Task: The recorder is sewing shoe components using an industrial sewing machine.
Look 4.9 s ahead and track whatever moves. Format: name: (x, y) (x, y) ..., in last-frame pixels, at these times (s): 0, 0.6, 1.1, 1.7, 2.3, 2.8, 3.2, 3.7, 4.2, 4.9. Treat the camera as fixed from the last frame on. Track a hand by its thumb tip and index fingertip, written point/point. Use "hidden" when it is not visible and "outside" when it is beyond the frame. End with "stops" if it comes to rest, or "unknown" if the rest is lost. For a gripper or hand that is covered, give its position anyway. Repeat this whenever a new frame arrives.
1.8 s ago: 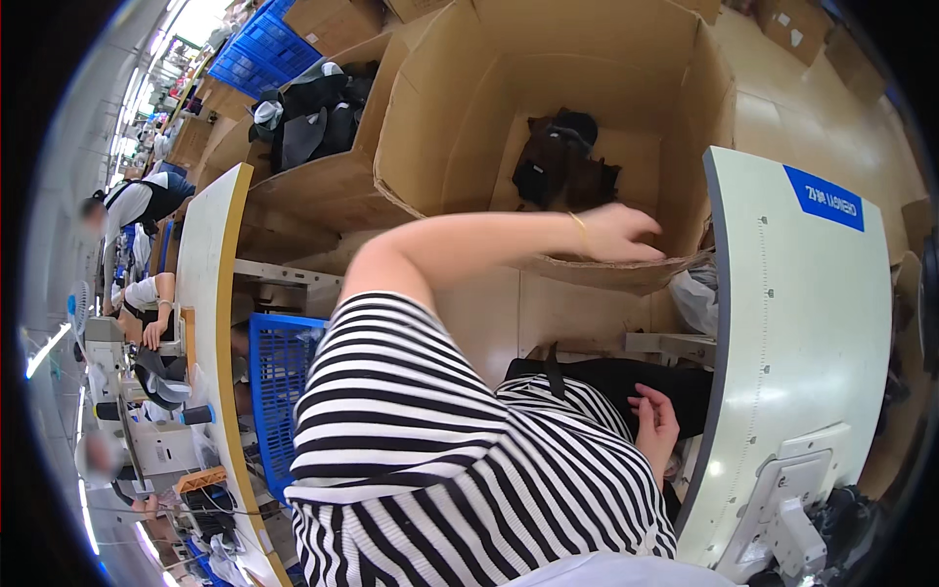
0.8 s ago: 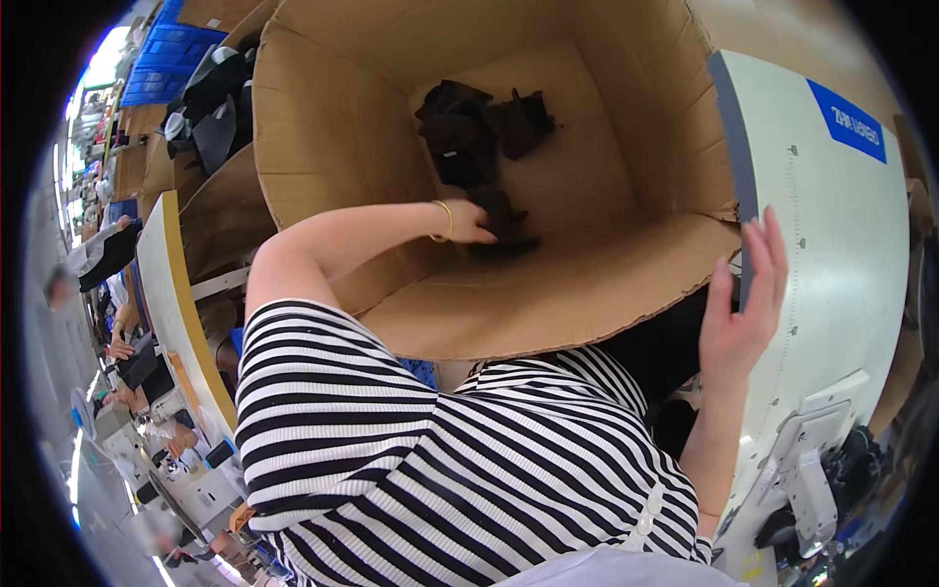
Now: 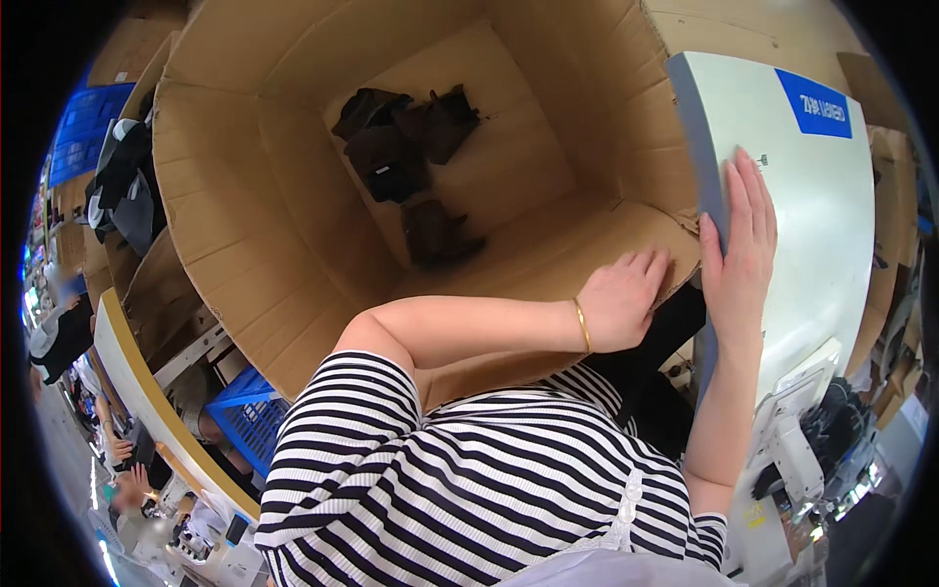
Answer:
large open cardboard box: (433, 183) (444, 168) (437, 185) (387, 110) (420, 14) (418, 52) (436, 199) (425, 179) (403, 90) (403, 90)
brown boot upper with black and grey lining: (387, 161) (387, 161) (387, 161) (387, 161) (387, 161) (387, 161) (387, 161) (387, 161) (387, 161) (481, 150)
brown boot upper with black and grey lining: (445, 125) (445, 125) (445, 125) (445, 125) (445, 125) (445, 125) (445, 125) (445, 125) (445, 125) (468, 82)
left hand: (653, 316)/(666, 260) (600, 269)/(617, 241) (506, 350)/(524, 328) (526, 137)/(525, 128) outside (342, 177)/(364, 148) (479, 346)/(525, 292) (501, 277)/(506, 252) (420, 155)/(404, 143) (431, 178)/(420, 168)
right hand: (718, 218)/(734, 165) (717, 218)/(735, 167) (697, 239)/(725, 201) (623, 129)/(643, 88) (686, 386)/(695, 370) (668, 376)/(678, 362) (685, 364)/(694, 350) (697, 122)/(702, 79) (679, 92)/(672, 50) (679, 88)/(668, 50)

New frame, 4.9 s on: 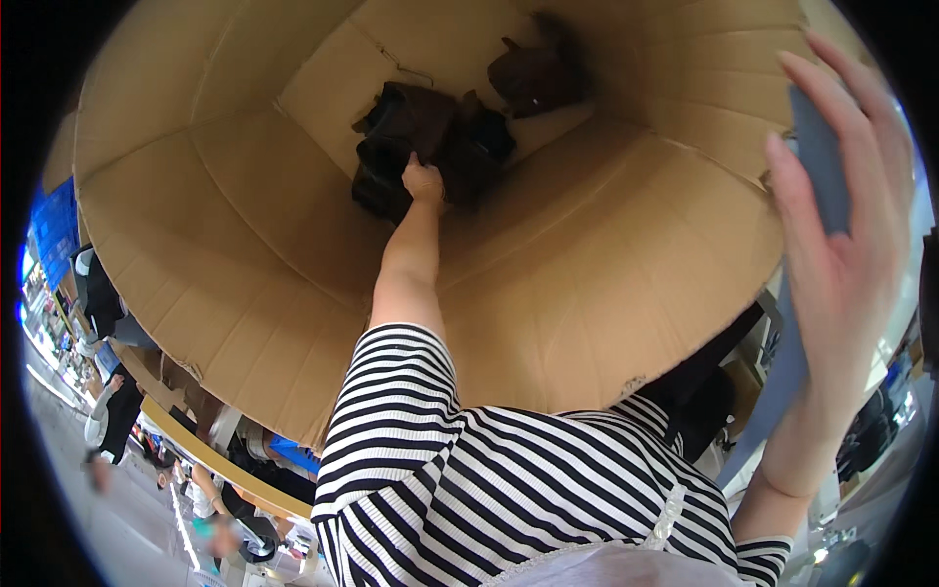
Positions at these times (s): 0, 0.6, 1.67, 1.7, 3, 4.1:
brown boot upper with black and grey lining: (472, 150) (440, 409) (797, 432) (798, 430) (777, 447) (827, 529)
left hand: (426, 161)/(412, 151) (256, 204)/(205, 132) unknown

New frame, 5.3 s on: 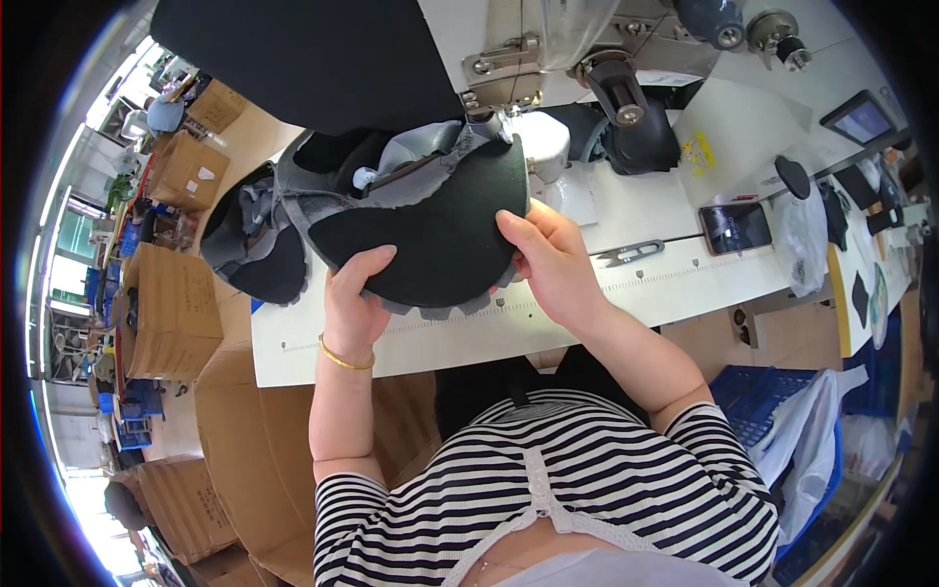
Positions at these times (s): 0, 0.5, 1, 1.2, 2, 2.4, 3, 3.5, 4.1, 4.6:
brown boot upper with black and grey lining: (411, 213) (410, 210) (415, 216) (413, 203) (401, 187) (396, 181) (385, 193) (390, 223) (399, 230) (394, 231)
left hand: (376, 254)/(393, 236) (366, 253)/(384, 230) (392, 266)/(400, 229) (396, 252)/(407, 218) (427, 216)/(425, 183) (439, 203)/(434, 177) (470, 184)/(463, 173) (517, 197)/(505, 184) (294, 162)/(311, 153) (271, 157)/(290, 156)
right hand: (507, 214)/(484, 223) (499, 213)/(481, 227) (504, 253)/(483, 261) (505, 237)/(489, 259) (514, 192)/(486, 209) (512, 186)/(490, 209) (519, 170)/(504, 203) (526, 172)/(505, 188) (490, 216)/(465, 218) (502, 202)/(471, 202)

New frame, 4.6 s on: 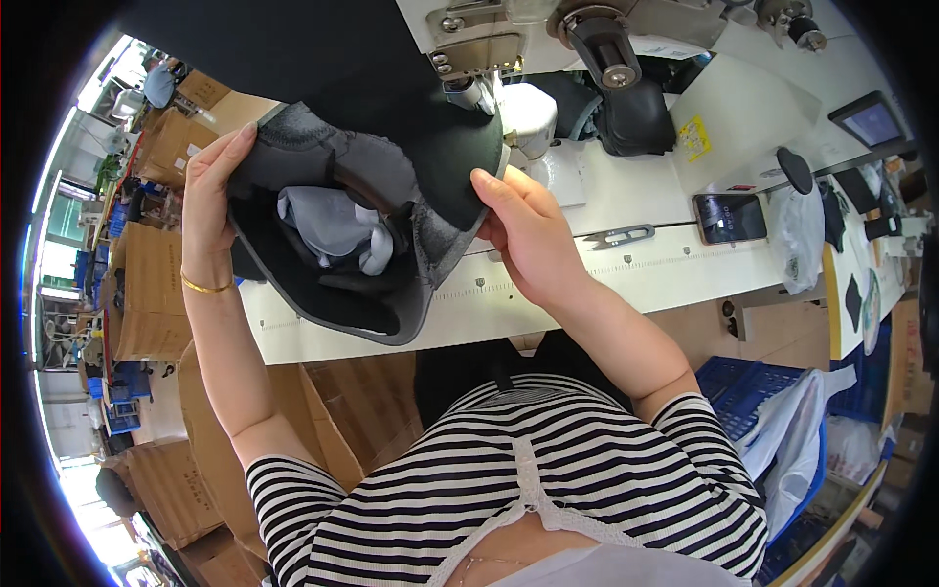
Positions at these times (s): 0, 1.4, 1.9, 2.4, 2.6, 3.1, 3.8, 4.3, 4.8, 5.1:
brown boot upper with black and grey lining: (367, 205) (370, 188) (367, 185) hidden hidden hidden hidden hidden hidden hidden
brown boot upper with black and grey lining: (246, 261) (246, 261) (246, 261) (246, 261) (246, 261) (175, 287) (355, 220) (373, 191) stops
left hand: (245, 131)/(266, 130) (238, 140)/(256, 129) (265, 142)/(274, 123) (246, 47)/(232, 52) (199, 149)/(183, 159) (249, 244)/(250, 236) (373, 295)/(377, 260) (373, 241)/(382, 196) (361, 237)/(368, 203) (366, 233)/(371, 191)
right hand: (481, 177)/(449, 176) (496, 171)/(476, 176) (491, 189)/(479, 190) (511, 272)/(488, 268) (502, 286)/(484, 291) (421, 277)/(409, 265) (481, 248)/(470, 205) (503, 188)/(486, 161) (495, 194)/(478, 165) (496, 199)/(477, 171)

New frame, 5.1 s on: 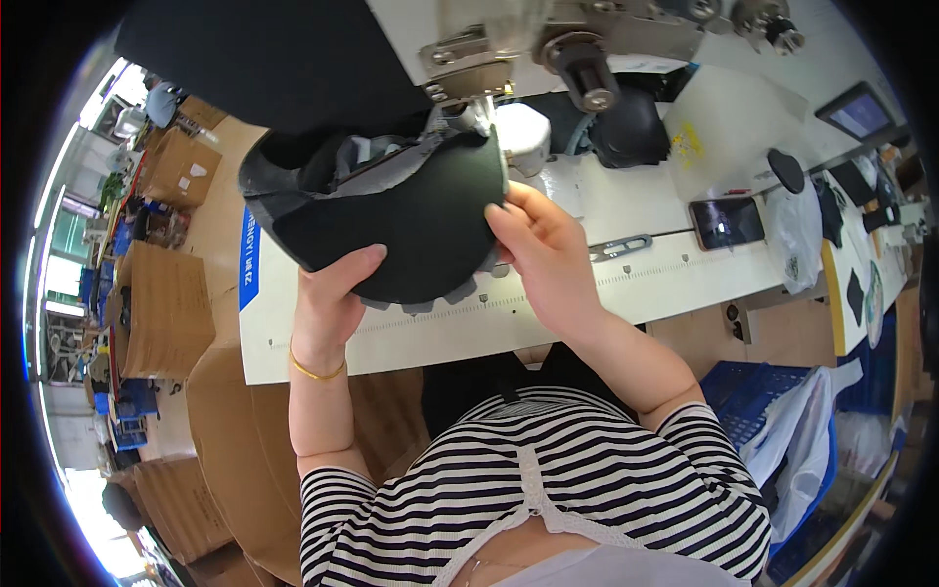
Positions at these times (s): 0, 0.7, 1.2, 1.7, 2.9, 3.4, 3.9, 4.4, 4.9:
brown boot upper with black and grey lining: (379, 210) (386, 191) (376, 178) (379, 180) (372, 214) (354, 237) (372, 239) (380, 230) (383, 221)
left hand: (371, 254)/(375, 213) (377, 224)/(375, 173) (401, 198)/(401, 167) (422, 186)/(420, 163) (255, 151)/(275, 138) (275, 164)/(284, 156) (269, 209)/(278, 197) (261, 224)/(267, 210) (264, 221)/(264, 205)
right hand: (494, 217)/(475, 191) (496, 201)/(475, 217) (498, 179)/(476, 200) (495, 174)/(474, 197) (476, 200)/(448, 212) (487, 190)/(464, 195) (501, 196)/(477, 176) (509, 184)/(483, 171) (510, 188)/(490, 176)

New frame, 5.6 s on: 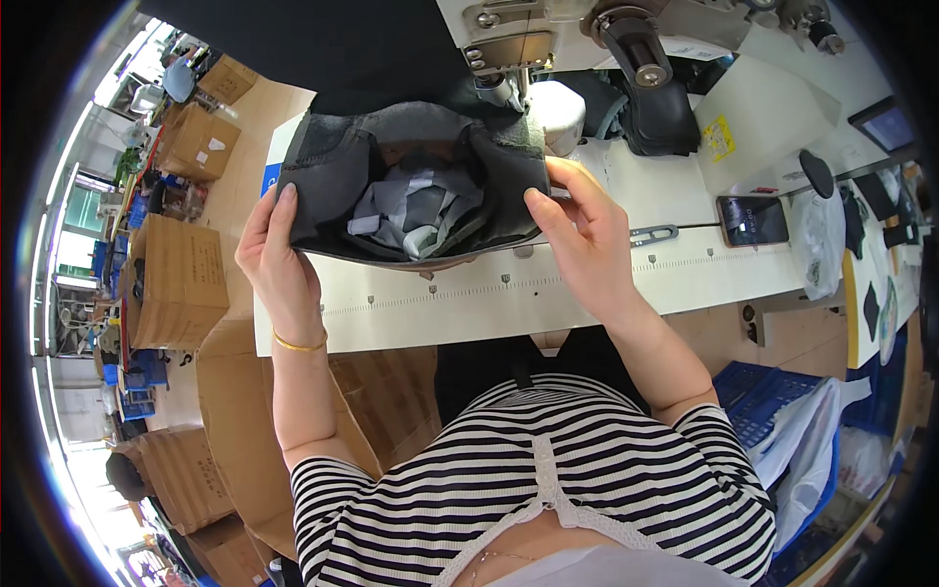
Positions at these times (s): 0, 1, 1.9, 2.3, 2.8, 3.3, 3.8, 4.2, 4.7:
brown boot upper with black and grey lining: (414, 183) (291, 271) (342, 325) (343, 321) (342, 6) hidden hidden hidden hidden
dark brown boot upper: hidden hidden hidden hidden hidden (416, 457) (416, 457) (411, 451) (367, 373)
left hand: (286, 197)/(286, 178) (257, 304)/(263, 282) (296, 294)/(311, 266) (309, 286)/(324, 262) outside (260, 404)/(250, 407) (413, 473)/(413, 489) (404, 447)/(397, 459) (381, 331)/(384, 350)
right hand: (536, 197)/(531, 164) (337, 360)/(303, 348) (276, 254)/(273, 221) (294, 232)/(313, 202) (465, 255)/(455, 244) (393, 356)/(385, 353) (291, 351)/(275, 349) (279, 341)/(259, 326) (282, 345)/(260, 321)

